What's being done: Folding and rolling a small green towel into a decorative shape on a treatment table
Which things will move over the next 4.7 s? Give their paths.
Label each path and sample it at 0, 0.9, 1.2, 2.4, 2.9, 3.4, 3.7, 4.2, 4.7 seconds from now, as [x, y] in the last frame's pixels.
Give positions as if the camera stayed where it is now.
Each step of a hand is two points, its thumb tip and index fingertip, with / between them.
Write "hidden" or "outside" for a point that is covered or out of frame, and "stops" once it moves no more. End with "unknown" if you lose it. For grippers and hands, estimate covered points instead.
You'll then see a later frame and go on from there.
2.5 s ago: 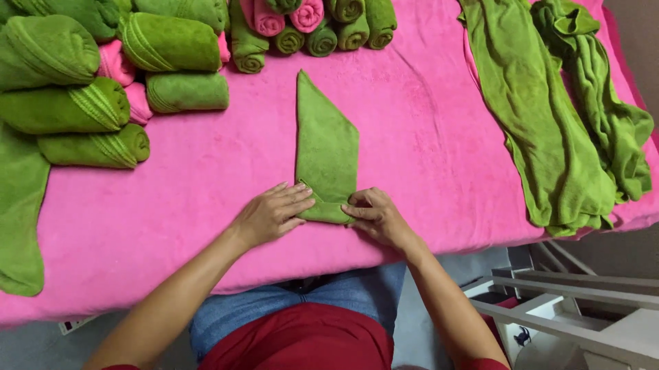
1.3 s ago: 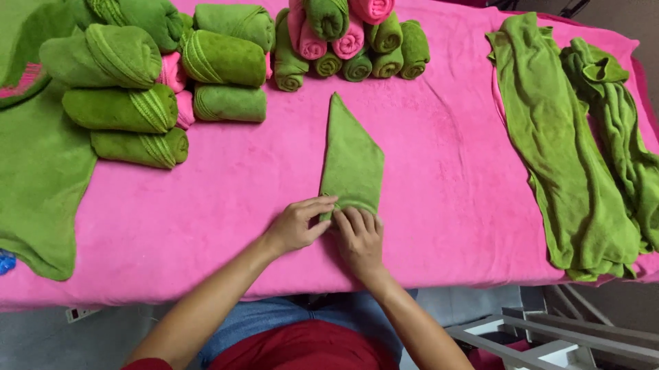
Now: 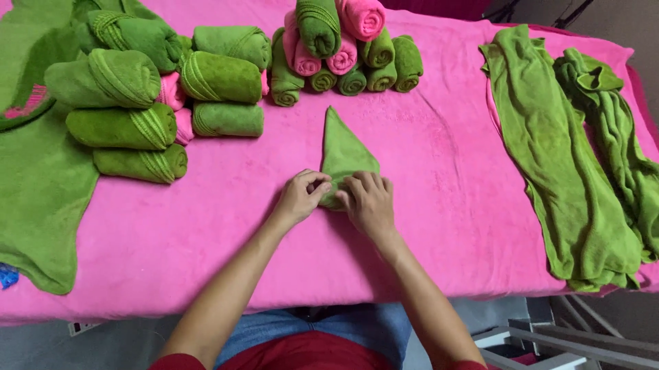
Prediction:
small green towel: [345, 173] [344, 169] [346, 168] [339, 149] [335, 184] [325, 253] [319, 247] [314, 219] [332, 218]
left hand: [329, 185]/[330, 178] [340, 197]/[344, 178] [341, 187]/[346, 173] [339, 148]/[334, 144] [357, 194]/[337, 182] [327, 254]/[343, 231] [319, 244]/[338, 216] [317, 217]/[329, 210] [320, 232]/[331, 207]
right hand: [334, 196]/[343, 184] [339, 203]/[349, 177] [336, 207]/[351, 172] [336, 182]/[343, 151] [338, 207]/[348, 181] [377, 233]/[360, 217] [358, 257]/[354, 248] [339, 240]/[337, 235] [344, 240]/[342, 233]

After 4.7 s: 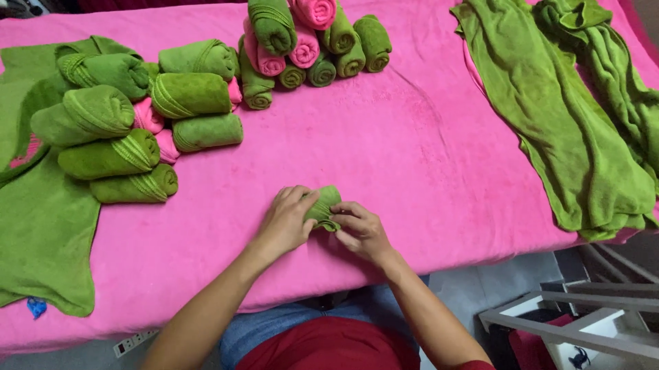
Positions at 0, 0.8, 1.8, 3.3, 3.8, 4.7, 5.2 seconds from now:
small green towel: [320, 209] [317, 207] [313, 209] [311, 204] [312, 201] [316, 203] [307, 207]
left hand: [312, 224]/[319, 198] [321, 228]/[319, 222] [325, 234]/[314, 212] [320, 231]/[312, 213] [320, 220]/[304, 215] [324, 233]/[313, 186] [321, 214]/[302, 186]
right hand: [335, 228]/[331, 221] [331, 220]/[328, 217] [305, 233]/[320, 219] [311, 228]/[321, 217] [320, 219]/[325, 216] [327, 197]/[324, 176] [320, 191]/[329, 167]

